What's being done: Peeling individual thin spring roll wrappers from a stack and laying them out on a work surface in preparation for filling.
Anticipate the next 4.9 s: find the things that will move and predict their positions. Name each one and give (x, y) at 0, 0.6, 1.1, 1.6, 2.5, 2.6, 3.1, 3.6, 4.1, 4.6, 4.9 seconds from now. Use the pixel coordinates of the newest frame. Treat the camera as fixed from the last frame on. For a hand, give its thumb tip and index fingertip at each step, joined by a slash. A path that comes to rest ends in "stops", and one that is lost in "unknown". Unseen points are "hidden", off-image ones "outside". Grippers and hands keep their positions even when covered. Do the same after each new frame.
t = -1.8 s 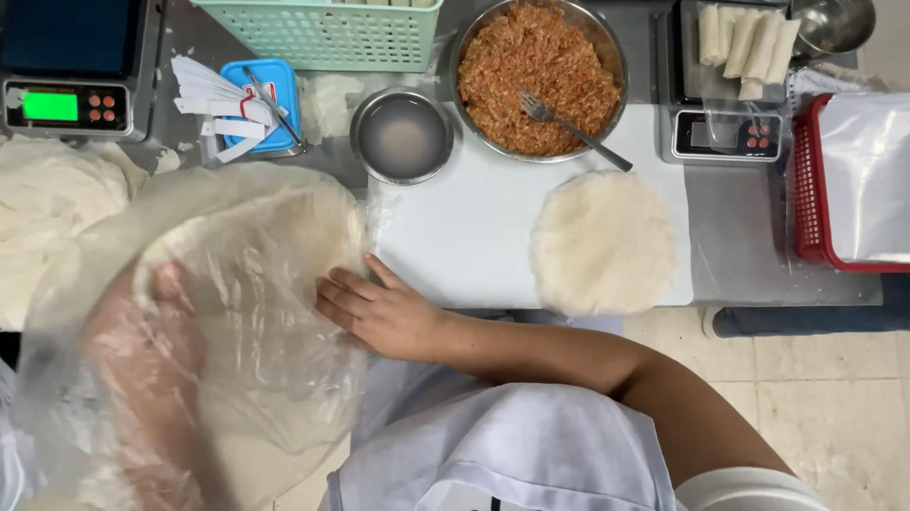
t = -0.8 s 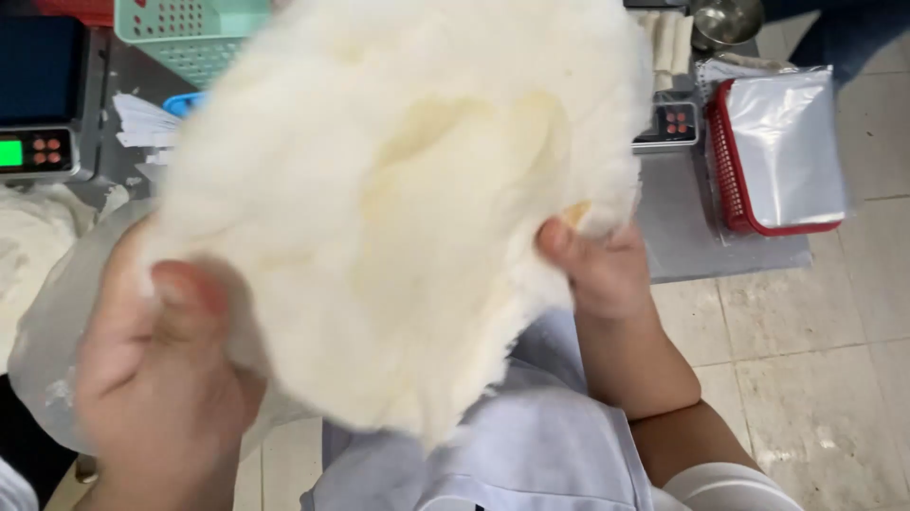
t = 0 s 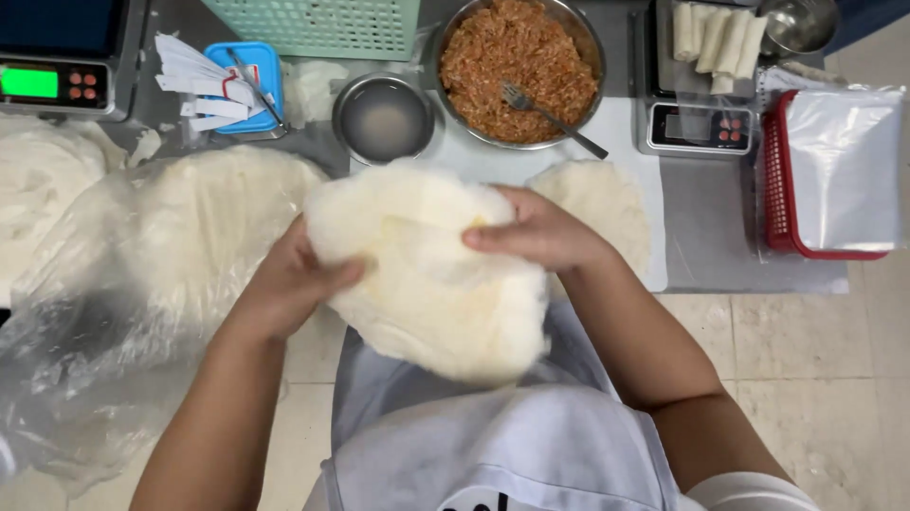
small stack of spring roll wrappers: (427, 270) (421, 240) (401, 211) (392, 197) (336, 173) (351, 167) (360, 170) (353, 172) (352, 179) (347, 181) (334, 172)
left hand: (362, 270)/(343, 202) (385, 291)/(375, 286) (341, 275)/(322, 275) (346, 260)/(331, 263) (288, 234)/(271, 193) (307, 227)/(293, 186) (312, 216)/(296, 176) (305, 217)/(295, 176) (303, 216)/(284, 178) (303, 221)/(282, 183) (296, 212)/(271, 183)
right hand: (465, 238)/(452, 204) (465, 207)/(450, 223) (436, 227)/(435, 220) (445, 205)/(439, 216) (491, 218)/(530, 190) (427, 250)/(439, 214) (423, 241)/(418, 239) (410, 240)/(411, 226) (414, 265)/(413, 262) (411, 236)/(429, 193) (440, 210)/(438, 207)

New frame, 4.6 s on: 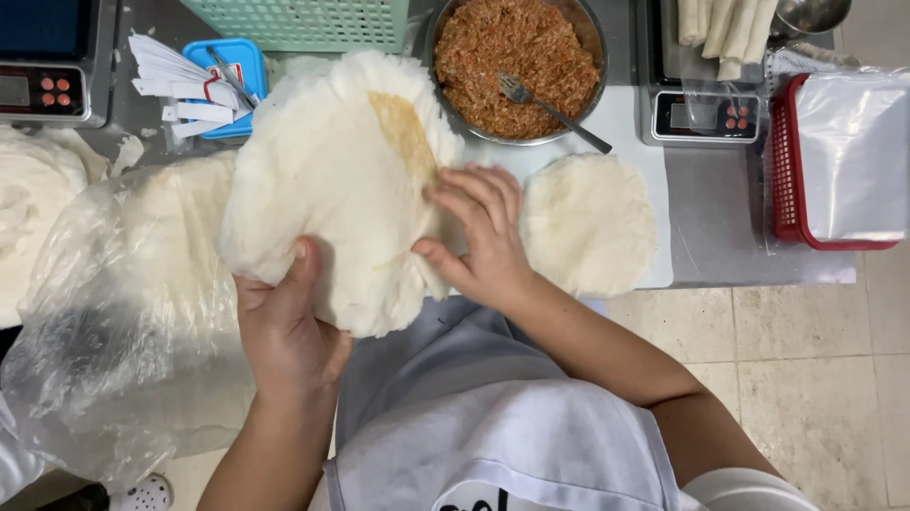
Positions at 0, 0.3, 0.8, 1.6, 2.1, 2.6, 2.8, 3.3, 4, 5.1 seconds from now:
small stack of spring roll wrappers: (341, 192) (327, 182) (309, 185) (271, 193) (293, 194) (215, 236) (239, 238) stops
thin spring roll wrapper: hidden hidden (403, 274) (399, 268) (372, 296) (468, 255) (479, 259) (470, 236) (604, 181) (594, 219)
left hand: (297, 238)/(273, 198) (289, 230)/(261, 201) (262, 217)/(221, 206) (247, 274)/(193, 271) (276, 275)/(243, 303) (171, 250)/(99, 251) (192, 244)/(118, 240) (446, 206)/(452, 213) (566, 173)/(564, 157) (572, 254)/(583, 203)
right hand: (411, 245)/(428, 200) (439, 215)/(437, 212) (400, 284)/(387, 275) (418, 249)/(406, 238) (363, 279)/(354, 270) (487, 182)/(455, 188) (511, 166)/(479, 187) (520, 201)/(527, 183) (678, 174)/(678, 168) (604, 257)/(596, 231)

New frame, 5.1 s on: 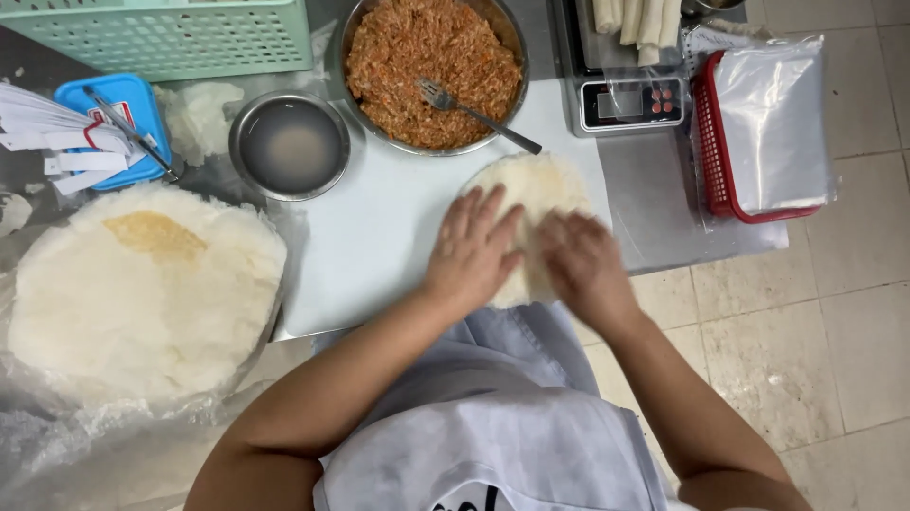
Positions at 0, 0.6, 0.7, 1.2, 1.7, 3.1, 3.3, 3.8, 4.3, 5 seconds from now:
small stack of spring roll wrappers: (146, 298) (146, 298) (146, 298) (139, 307) (266, 369) (334, 287) (336, 284) (340, 292) (340, 292) (332, 316)
thin spring roll wrapper: (529, 224) (521, 227) (518, 230) (498, 245) stops
left hand: (514, 260)/(517, 209) (531, 313)/(531, 256) (520, 318)/(528, 264) (299, 306)/(269, 260) (264, 417)/(281, 364) (318, 350)/(316, 338) (306, 349)/(320, 329) (332, 354)/(318, 322) (349, 354)/(316, 313) (312, 317)/(272, 283)
right hand: (547, 257)/(534, 234) (563, 248)/(554, 221) (530, 237)/(528, 202) (497, 251)/(488, 237) (324, 358)/(295, 337) (368, 343)/(361, 336) (339, 378)/(331, 341) (348, 359)/(338, 353) (352, 342)/(349, 338) (356, 299)/(349, 291)

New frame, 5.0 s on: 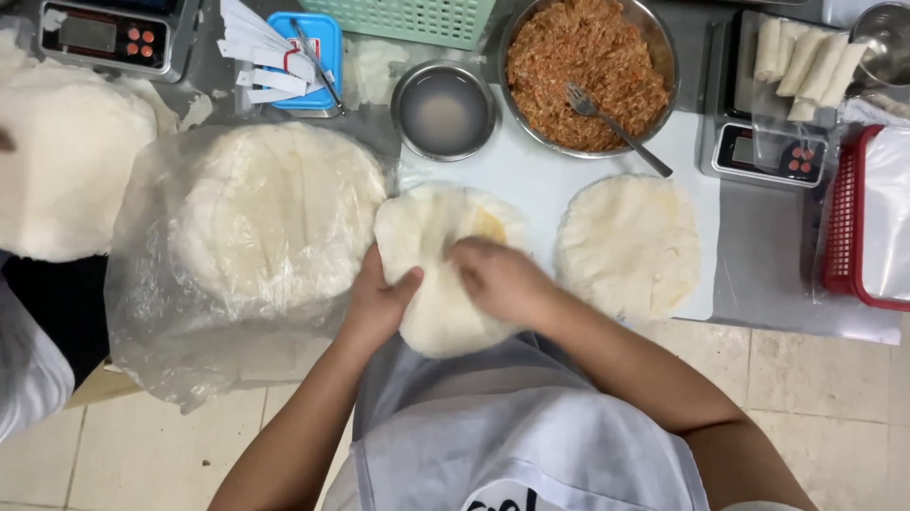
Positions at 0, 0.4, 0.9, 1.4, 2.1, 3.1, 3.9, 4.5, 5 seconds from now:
small stack of spring roll wrappers: (448, 270) (462, 264) (461, 247) (464, 249) (467, 240) (464, 244) stops
thin spring roll wrapper: (462, 227) (515, 214) (678, 244) (630, 253) (630, 253) hidden hidden hidden hidden
thin spring roll wrapper: hidden hidden hidden hidden (472, 251) (630, 250) stops
left hand: (429, 265)/(395, 227) (414, 262)/(389, 233) (431, 246)/(403, 215) (429, 306)/(413, 281) (442, 296)/(422, 268) (440, 293)/(410, 258) (448, 308)/(427, 262) (436, 278)/(421, 260) (439, 285)/(411, 259)
right hand: (462, 264)/(456, 255) (531, 200)/(542, 196) (728, 216)/(719, 229) (685, 222)/(716, 210) (472, 294)/(462, 273) (589, 245)/(614, 221) (460, 304)/(460, 271) (473, 281)/(464, 262) (473, 272)/(467, 265)

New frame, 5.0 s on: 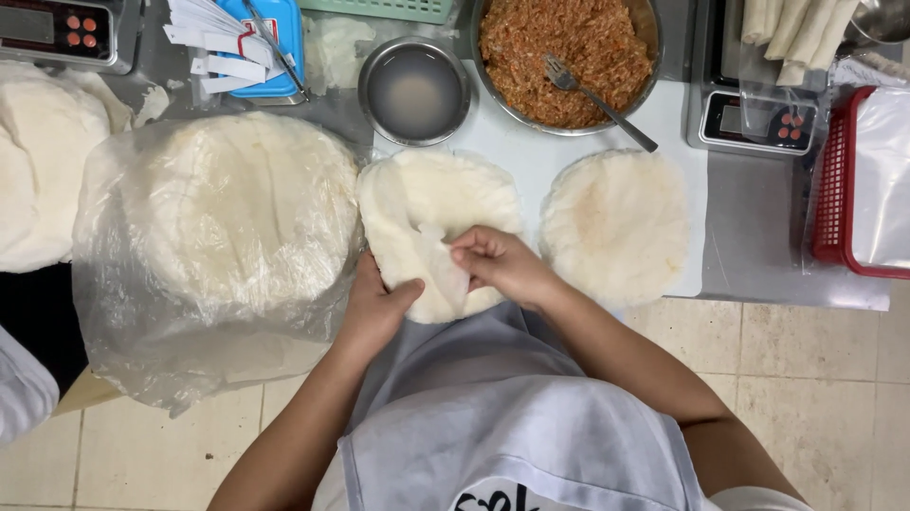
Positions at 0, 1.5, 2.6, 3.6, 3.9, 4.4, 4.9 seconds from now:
thin spring roll wrapper: (438, 248) (636, 223) (613, 228) stops
left hand: (419, 276)/(390, 250) (385, 240)/(363, 221) (434, 273)/(384, 239) (432, 285)/(389, 234) (428, 295)/(389, 233) (438, 297)/(392, 236) (432, 292)/(383, 239)
right hand: (455, 259)/(449, 252) (689, 194)/(687, 215) (464, 281)/(449, 259) (433, 295)/(430, 274) (435, 297)/(432, 279) (444, 282)/(440, 285) (459, 272)/(455, 281)

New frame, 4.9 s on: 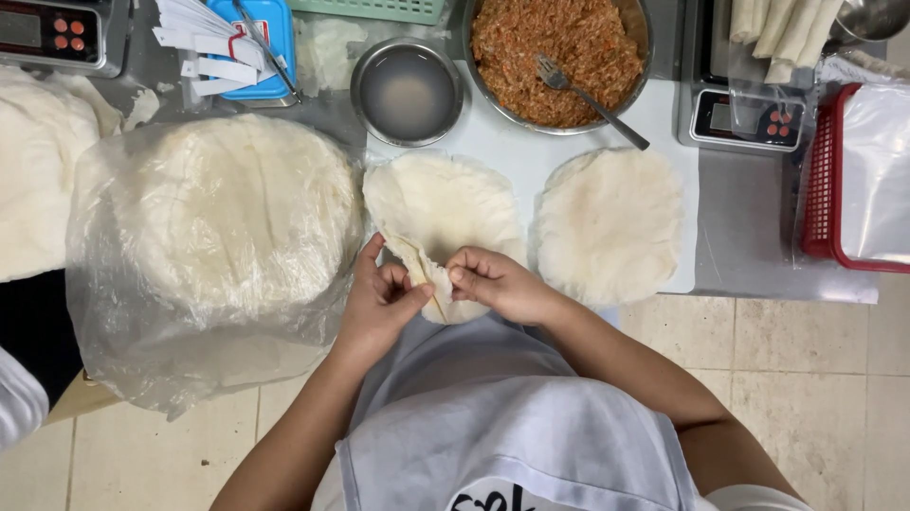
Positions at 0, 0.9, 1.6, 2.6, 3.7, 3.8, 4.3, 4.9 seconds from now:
small stack of spring roll wrappers: (442, 230) (446, 229) (447, 229) (435, 237) (442, 239) (445, 237) (442, 246) (458, 247)
thin spring roll wrapper: hidden hidden hidden (441, 218) (632, 220) (617, 222) stops
thin spring roll wrapper: hidden hidden hidden hidden hidden hidden (459, 246) (487, 242)
left hand: (430, 291)/(379, 239) (434, 292)/(384, 233) (450, 306)/(384, 236) (416, 253)/(334, 199) (407, 257)/(386, 213) (417, 253)/(378, 203) (429, 249)/(368, 192) (455, 271)/(438, 209)
right hand: (456, 271)/(453, 279) (452, 266)/(444, 282) (444, 284)/(439, 287) (453, 254)/(449, 242) (695, 195)/(708, 227) (679, 200)/(704, 203) (494, 242)/(481, 209) (470, 224)/(472, 219)

